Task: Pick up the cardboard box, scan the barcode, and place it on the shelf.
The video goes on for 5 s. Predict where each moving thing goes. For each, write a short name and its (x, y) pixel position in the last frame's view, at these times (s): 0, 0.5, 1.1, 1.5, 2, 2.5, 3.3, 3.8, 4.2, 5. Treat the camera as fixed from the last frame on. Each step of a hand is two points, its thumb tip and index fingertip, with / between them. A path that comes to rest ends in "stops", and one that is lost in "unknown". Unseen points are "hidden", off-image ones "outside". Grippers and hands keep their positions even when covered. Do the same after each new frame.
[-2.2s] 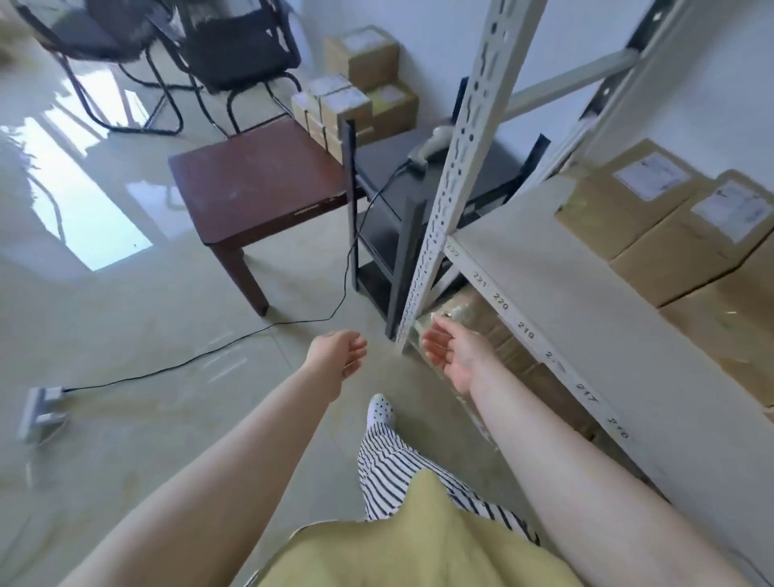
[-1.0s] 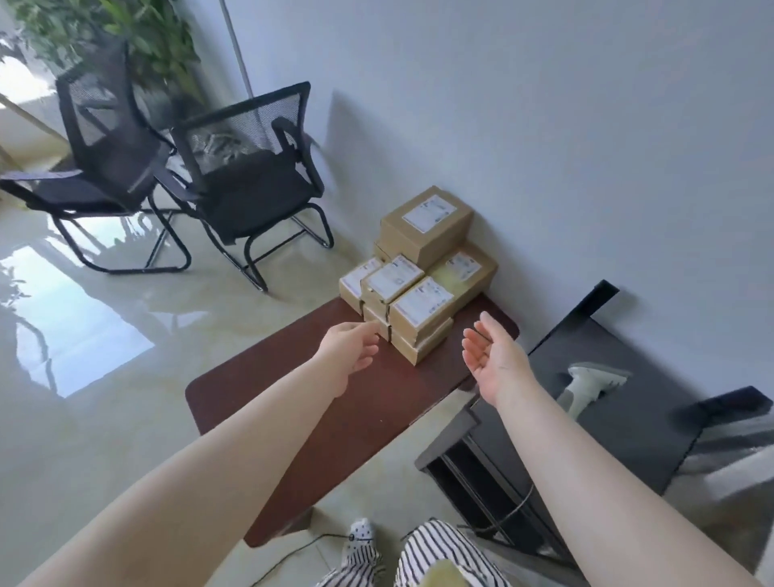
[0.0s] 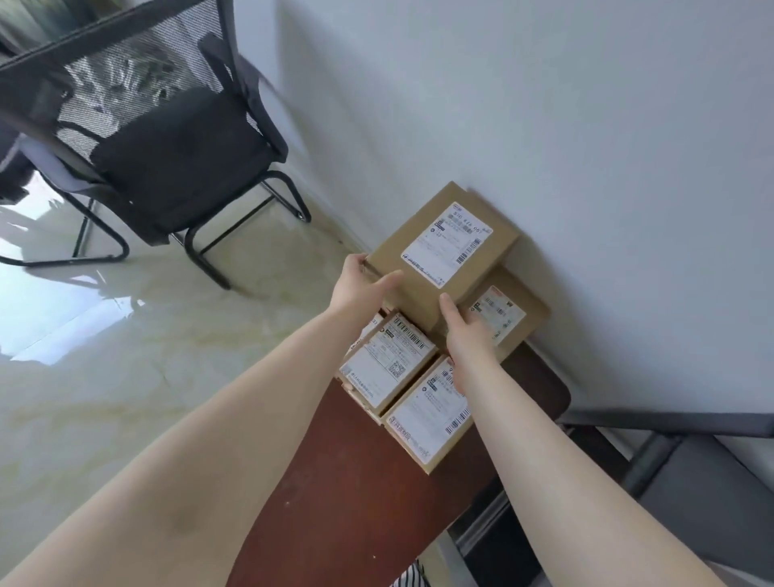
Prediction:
cardboard box with white label: (443, 252) (420, 216) (555, 436) outside (629, 539) (565, 546) (491, 568) (503, 566) (541, 547) (550, 554)
left hand: (400, 268)/(366, 253) (405, 291)/(346, 260) outside/(493, 466) outside/(717, 494) outside/(532, 504) outside/(470, 506) outside/(414, 531) outside/(414, 539) outside/(438, 521) outside/(453, 536)
right hand: (445, 295)/(449, 304) (440, 278)/(468, 269) outside/(641, 570) outside outside outside outside outside outside outside

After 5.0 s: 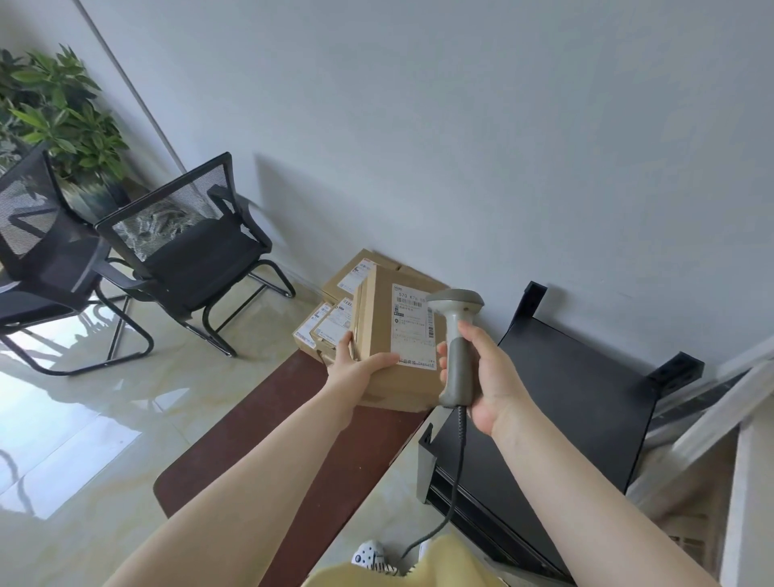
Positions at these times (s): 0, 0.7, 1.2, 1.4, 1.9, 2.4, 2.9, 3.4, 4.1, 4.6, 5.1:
cardboard box with white label: (403, 336) (408, 343) (413, 341) (409, 346) (415, 574) outside hidden hidden hidden hidden hidden
gray corded barcode scanner: (457, 339) (544, 401) (542, 407) (544, 406) (543, 413) stops
left hand: (402, 352)/(353, 327) (403, 359)/(354, 349) (407, 362)/(364, 350) (407, 364)/(361, 349) (400, 573)/(358, 465) outside unknown
right hand: (453, 324)/(441, 339) (533, 395)/(558, 411) (531, 397)/(549, 417) (535, 396)/(555, 422) (446, 540)/(449, 472) outside unknown

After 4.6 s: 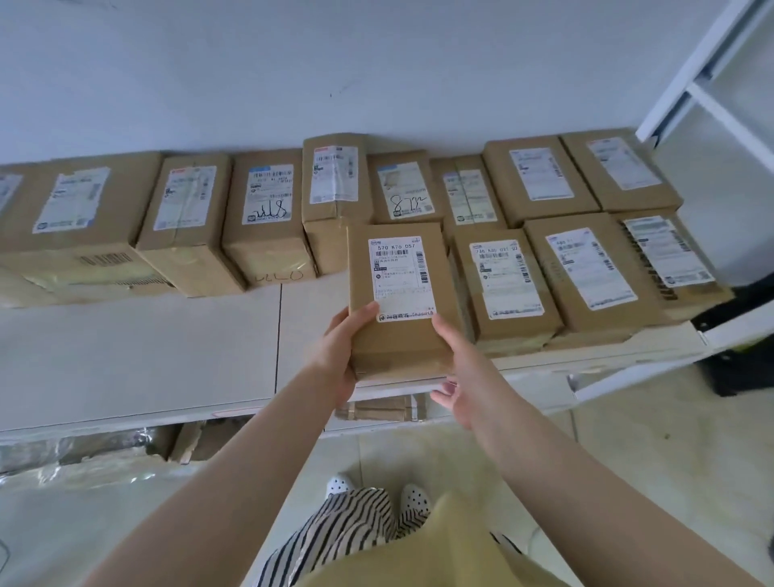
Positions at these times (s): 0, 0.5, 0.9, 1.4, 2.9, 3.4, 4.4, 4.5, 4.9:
cardboard box with white label: (403, 298) (423, 288) (420, 286) (419, 286) (296, 362) hidden hidden hidden hidden
left hand: (386, 306)/(375, 307) (399, 305)/(399, 304) (408, 295)/(398, 297) (407, 298)/(400, 298) (15, 565)/(17, 563) outside outside outside outside
right hand: (425, 314)/(439, 347) (444, 308)/(444, 336) (440, 307)/(438, 329) (440, 302)/(436, 328) (111, 475)/(103, 481) outside outside outside outside

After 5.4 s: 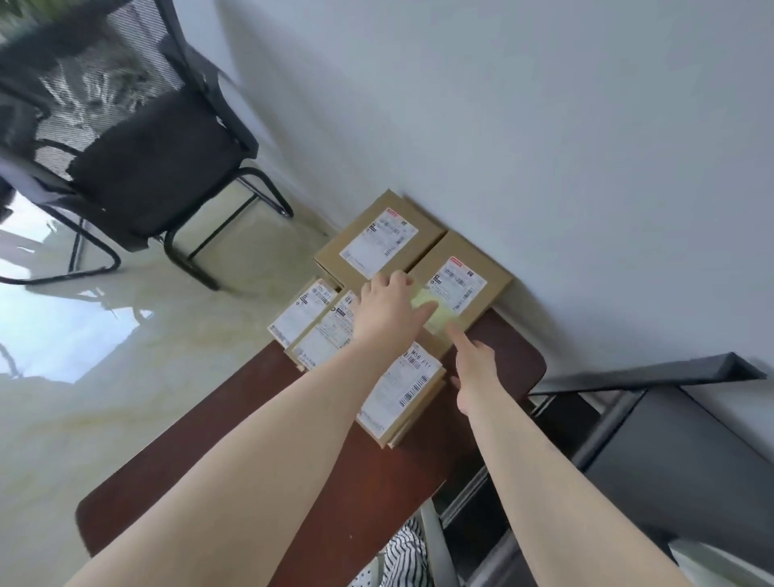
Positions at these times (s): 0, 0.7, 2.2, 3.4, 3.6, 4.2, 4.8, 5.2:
gray corded barcode scanner: (720, 566) (720, 566) (720, 566) (693, 582) (705, 555) outside outside outside
cardboard box with yellow tape on label: (453, 290) (461, 291) (518, 530) (474, 494) (454, 493) (433, 499) (434, 487) (451, 483)
left hand: (432, 298)/(406, 275) (439, 302)/(405, 268) outside/(408, 466) (474, 576)/(383, 461) (447, 576)/(361, 455) outside/(342, 444) (407, 573)/(345, 432) (446, 570)/(368, 434)
right hand: (441, 320)/(461, 342) (450, 316)/(443, 325) outside/(548, 569) outside outside/(709, 584) outside outside outside

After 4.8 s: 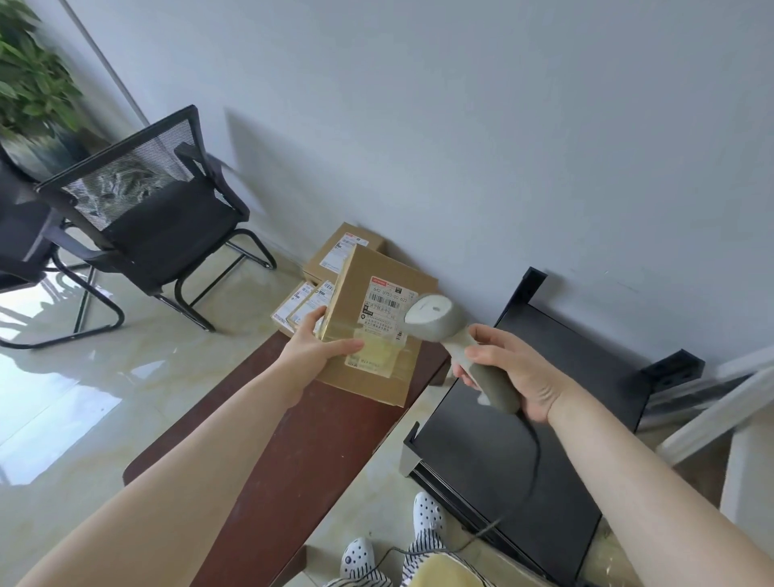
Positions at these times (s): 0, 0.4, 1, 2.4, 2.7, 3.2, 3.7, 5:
gray corded barcode scanner: (460, 345) (440, 340) (436, 344) (526, 397) (528, 385) stops
cardboard box with yellow tape on label: (377, 324) (386, 322) (386, 318) (455, 343) (425, 462) outside outside hidden
left hand: (364, 343)/(331, 308) (382, 342)/(343, 309) (382, 338)/(343, 308) (444, 366)/(398, 328) (417, 477)/(380, 402) outside outside unknown
right hand: (463, 357)/(457, 356) (442, 328)/(419, 339) (433, 331)/(413, 343) (534, 381)/(545, 402) (474, 455)/(478, 419) outside outside unknown

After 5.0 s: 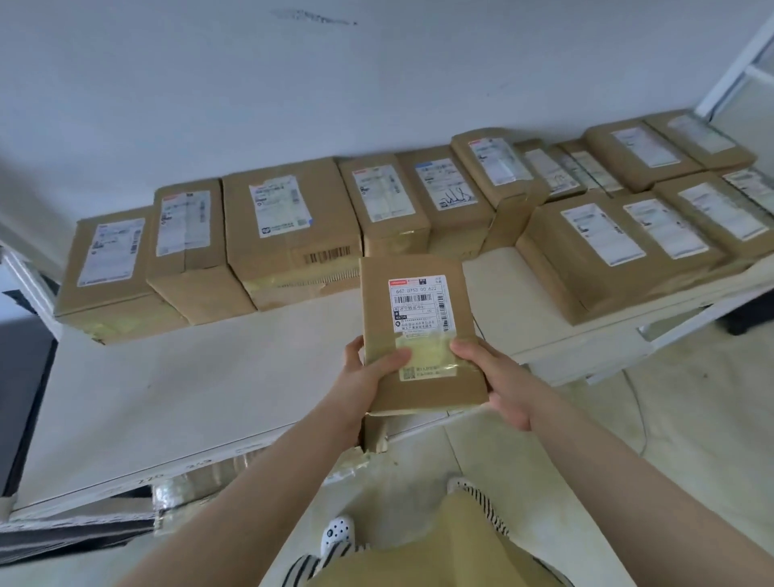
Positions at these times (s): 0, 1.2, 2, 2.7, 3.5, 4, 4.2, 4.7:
cardboard box with yellow tape on label: (422, 333) (560, 259) (561, 260) (556, 278) hidden hidden hidden hidden
left hand: (418, 359)/(382, 339) (548, 272)/(509, 287) (553, 265)/(494, 290) (390, 338)/(395, 338) outside outside outside outside
right hand: (443, 342)/(438, 337) (569, 281)/(566, 301) (567, 277)/(557, 303) (443, 333)/(443, 358) outside outside outside outside

